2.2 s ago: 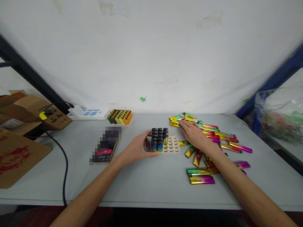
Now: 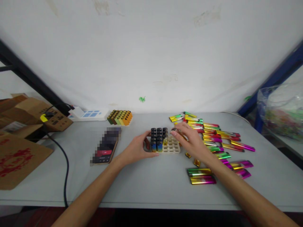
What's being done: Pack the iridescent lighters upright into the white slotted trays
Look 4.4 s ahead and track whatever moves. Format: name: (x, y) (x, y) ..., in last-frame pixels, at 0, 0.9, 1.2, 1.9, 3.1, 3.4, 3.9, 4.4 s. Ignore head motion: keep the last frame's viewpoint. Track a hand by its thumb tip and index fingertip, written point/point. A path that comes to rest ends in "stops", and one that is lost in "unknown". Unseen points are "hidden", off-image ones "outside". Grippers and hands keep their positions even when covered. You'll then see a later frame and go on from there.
gold and silver lighter: (181, 134) (167, 140) stops
gold and silver lighter: hidden (179, 127) (179, 127) (179, 129) (183, 126) (185, 123) (186, 131) (178, 138)
right hand: (173, 132)/(175, 136) (166, 143)/(172, 144) (167, 145)/(171, 144) (183, 131)/(183, 128) (180, 129)/(181, 126) (179, 125)/(181, 125) (183, 125)/(187, 137) (174, 131)/(172, 135)

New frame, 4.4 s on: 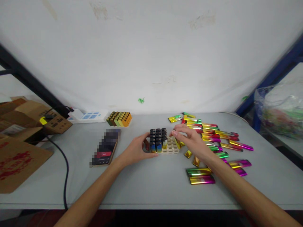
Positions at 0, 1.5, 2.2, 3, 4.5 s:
gold and silver lighter: (177, 139) (165, 146) stops
gold and silver lighter: hidden (173, 120) (173, 120) (173, 118) (179, 132)
right hand: (173, 132)/(171, 136) (193, 128)/(193, 130) (207, 122)/(204, 120) (177, 121)/(174, 119) (177, 124)/(177, 138)

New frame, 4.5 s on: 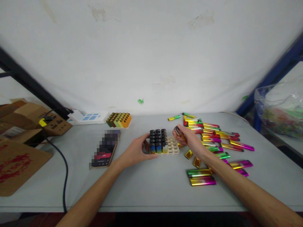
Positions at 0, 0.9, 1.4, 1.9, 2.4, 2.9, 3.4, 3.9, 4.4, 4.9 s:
gold and silver lighter: (179, 132) (170, 135) stops
gold and silver lighter: hidden hidden hidden hidden hidden hidden hidden (228, 135) (221, 131) (217, 121)
gold and magenta lighter: (235, 174) (235, 174) (235, 174) (235, 174) (235, 174) (234, 172) (221, 168) (216, 167) stops
gold and magenta lighter: (241, 164) (241, 164) (241, 164) (241, 164) (241, 164) (241, 163) (234, 161) (232, 159) stops
right hand: (176, 125)/(177, 138) (168, 136)/(167, 132) (191, 130)/(187, 128) (231, 157)/(227, 151) (243, 173)/(238, 155) (237, 172)/(240, 149) (222, 168)/(227, 139) (242, 142)/(237, 136) (228, 134)/(228, 133) (224, 112)/(220, 112)

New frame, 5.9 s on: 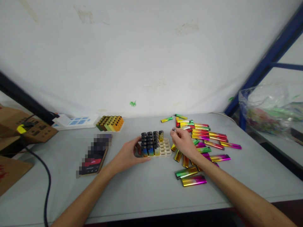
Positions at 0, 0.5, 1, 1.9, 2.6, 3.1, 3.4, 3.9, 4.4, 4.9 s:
gold and silver lighter: (175, 132) (169, 139) (161, 139) (161, 138) (161, 138) (161, 138) (161, 138) (161, 138) (161, 138) hidden
gold and silver lighter: hidden hidden hidden (185, 124) (192, 119) (182, 130) (181, 130) (179, 131) (175, 139) (164, 141)
right hand: (170, 131)/(176, 140) (167, 132)/(168, 138) (161, 140)/(164, 142) (189, 127)/(184, 127) (191, 118)/(189, 117) (179, 125)/(177, 127) (179, 123)/(182, 137) (177, 125)/(176, 137) (169, 132)/(175, 139) (162, 139)/(166, 140)

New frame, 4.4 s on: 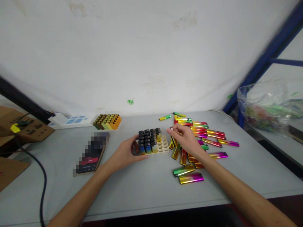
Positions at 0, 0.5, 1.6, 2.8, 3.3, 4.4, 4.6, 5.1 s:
gold and silver lighter: (172, 137) (162, 139) (159, 140) (159, 140) (159, 140) hidden hidden hidden
gold and silver lighter: hidden hidden (198, 122) (181, 122) (176, 130) (163, 141) stops
right hand: (167, 130)/(173, 137) (159, 137)/(164, 138) (198, 118)/(195, 116) (176, 122)/(176, 123) (169, 128)/(180, 136) (163, 139)/(167, 143) (162, 142)/(164, 143) (158, 144)/(161, 143)

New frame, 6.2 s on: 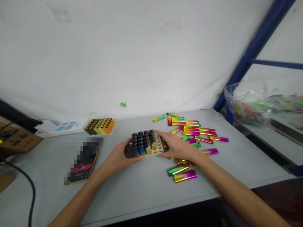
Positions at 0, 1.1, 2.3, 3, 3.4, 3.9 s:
white slotted tray: (148, 147) (148, 146) (145, 143) stops
gold and magenta lighter: (197, 161) (197, 161) (197, 161) (197, 165) (202, 165) (200, 166)
right hand: (159, 156)/(153, 131) (158, 158)/(153, 133) (204, 144)/(201, 141) (197, 163)/(191, 150) (213, 170)/(207, 160) (206, 173)/(201, 164)

